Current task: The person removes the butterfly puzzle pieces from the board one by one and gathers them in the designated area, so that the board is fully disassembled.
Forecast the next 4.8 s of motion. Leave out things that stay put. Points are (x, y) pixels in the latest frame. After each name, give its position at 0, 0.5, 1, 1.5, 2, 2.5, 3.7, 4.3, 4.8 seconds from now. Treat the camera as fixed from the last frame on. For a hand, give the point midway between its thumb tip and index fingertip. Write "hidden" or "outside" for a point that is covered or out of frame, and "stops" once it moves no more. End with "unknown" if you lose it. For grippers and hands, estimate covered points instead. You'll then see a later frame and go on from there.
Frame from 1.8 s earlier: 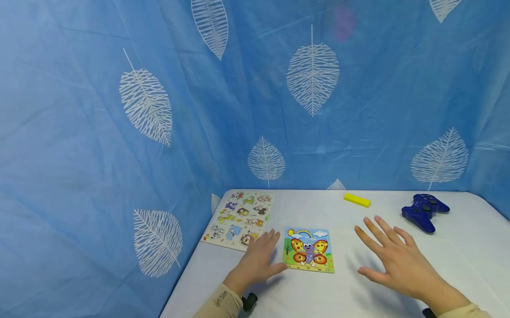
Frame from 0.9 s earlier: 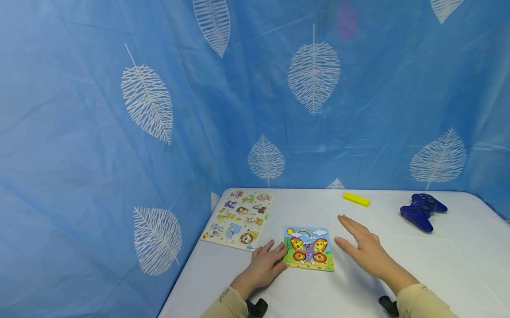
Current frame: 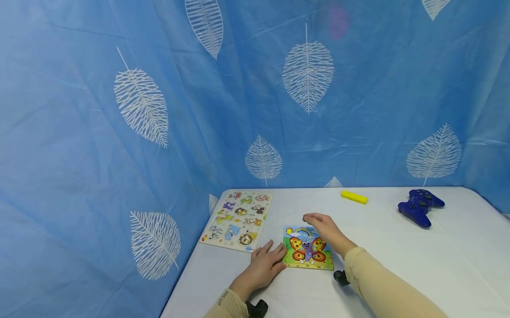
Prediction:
right hand: (306, 219) (306, 222) (305, 223) (305, 224) (303, 228) (295, 239) (297, 236) (296, 236) (294, 239)

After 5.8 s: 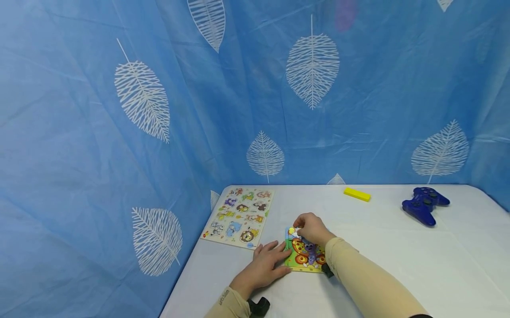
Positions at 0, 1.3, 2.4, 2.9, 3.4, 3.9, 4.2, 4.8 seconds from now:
sun puzzle piece: (296, 234) (340, 232) (353, 240) stops
right hand: (298, 232) (343, 228) (353, 237) (354, 237) (327, 220) (303, 219) (305, 222) (303, 230)

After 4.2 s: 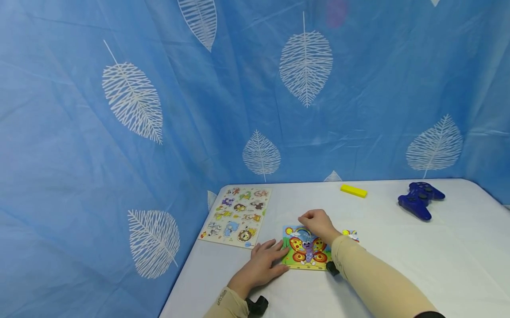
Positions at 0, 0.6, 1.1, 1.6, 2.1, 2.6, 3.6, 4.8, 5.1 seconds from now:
rainbow puzzle piece: (305, 232) (305, 232) (305, 232) (305, 232) (305, 232) (304, 233) (305, 232) (315, 225) (346, 223)
right hand: (302, 221) (300, 229) (303, 230) (301, 227) (304, 229) (303, 228) (303, 229) (316, 217) (346, 216)

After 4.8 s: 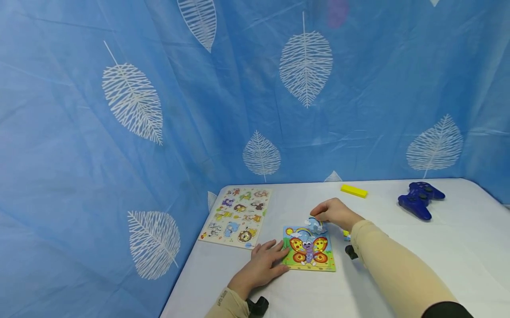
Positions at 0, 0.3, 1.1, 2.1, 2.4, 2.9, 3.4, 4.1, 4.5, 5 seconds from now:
rainbow puzzle piece: (316, 225) (346, 223) (376, 237) stops
right hand: (317, 218) (347, 216) (376, 232) (373, 231) (355, 224) (305, 216) (305, 218) (316, 231) (315, 237) (314, 235)

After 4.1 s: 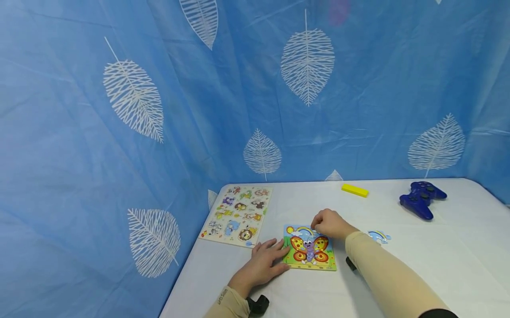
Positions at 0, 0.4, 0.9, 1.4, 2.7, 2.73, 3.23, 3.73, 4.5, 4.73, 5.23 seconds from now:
cloud and wing puzzle piece: (320, 235) (320, 235) (320, 235) (320, 235) (322, 233) (321, 233) (327, 227) (377, 225) (404, 236) stops
right hand: (317, 230) (316, 236) (315, 234) (315, 234) (316, 228) (316, 228) (325, 221) (374, 219) (398, 231) stops

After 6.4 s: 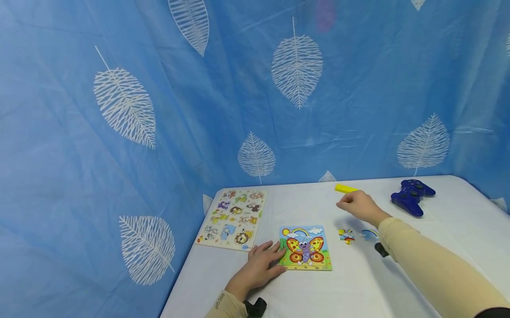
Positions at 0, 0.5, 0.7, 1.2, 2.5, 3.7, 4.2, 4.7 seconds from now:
right hand: (340, 207) (292, 210) (286, 212) (285, 218) (287, 230) (289, 245) stops

